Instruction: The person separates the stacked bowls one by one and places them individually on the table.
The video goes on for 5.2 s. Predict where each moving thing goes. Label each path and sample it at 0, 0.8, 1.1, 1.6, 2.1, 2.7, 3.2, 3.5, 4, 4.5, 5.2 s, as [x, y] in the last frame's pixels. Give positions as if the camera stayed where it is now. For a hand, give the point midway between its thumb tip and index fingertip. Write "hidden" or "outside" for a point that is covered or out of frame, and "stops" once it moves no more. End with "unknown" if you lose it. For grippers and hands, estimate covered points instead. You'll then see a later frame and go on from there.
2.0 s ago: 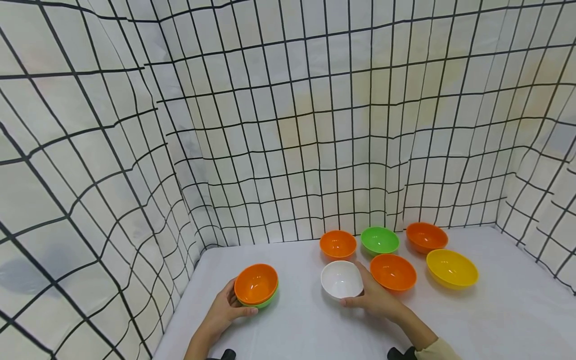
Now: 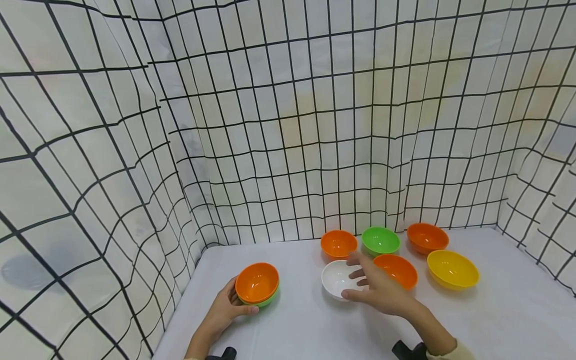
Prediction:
small orange bowl: [257, 283] [257, 283] [257, 283] [257, 283] [258, 283] [257, 283] [257, 283] [257, 282] [260, 273] [265, 264] [284, 247]
right hand: [331, 274] [278, 280] [265, 280] [258, 281] [254, 280] [250, 281] [250, 281] [250, 279] [254, 270] [259, 262] [278, 246]

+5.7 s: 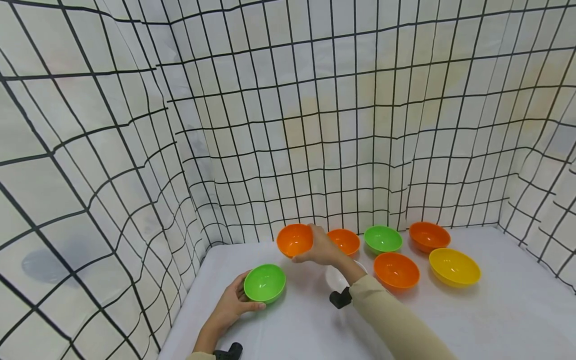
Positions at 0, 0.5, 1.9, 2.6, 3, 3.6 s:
small green bowl: [265, 284] [277, 284] [293, 282] [294, 282] [295, 281] hidden
left hand: [250, 284] [262, 285] [276, 284] stops

